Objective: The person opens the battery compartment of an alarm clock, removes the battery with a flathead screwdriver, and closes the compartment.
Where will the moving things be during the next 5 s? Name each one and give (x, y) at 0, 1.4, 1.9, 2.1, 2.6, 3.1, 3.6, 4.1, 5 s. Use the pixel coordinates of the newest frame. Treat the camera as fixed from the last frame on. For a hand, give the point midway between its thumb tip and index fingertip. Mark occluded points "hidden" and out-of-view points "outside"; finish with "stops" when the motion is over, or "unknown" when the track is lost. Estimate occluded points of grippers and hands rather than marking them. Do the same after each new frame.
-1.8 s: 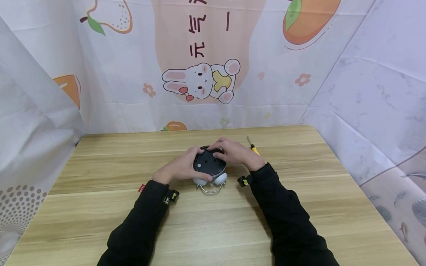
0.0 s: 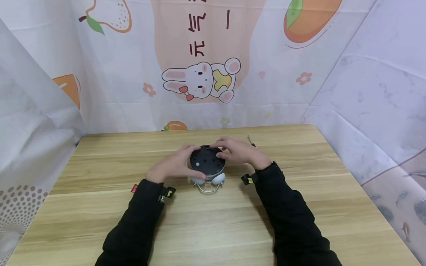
right hand: (217, 152) (218, 163) (217, 164) (217, 165) (218, 165) (218, 165) (217, 164) (216, 162) (214, 159)

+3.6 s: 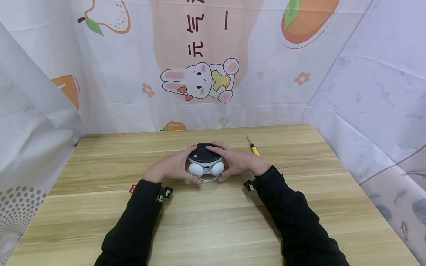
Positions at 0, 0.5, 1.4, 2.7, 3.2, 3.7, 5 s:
left hand: (202, 163) (203, 162) (201, 162) (202, 158) (202, 152) (202, 152) (207, 171)
right hand: (216, 164) (215, 162) (213, 159) (216, 143) (217, 143) (219, 150) (217, 165)

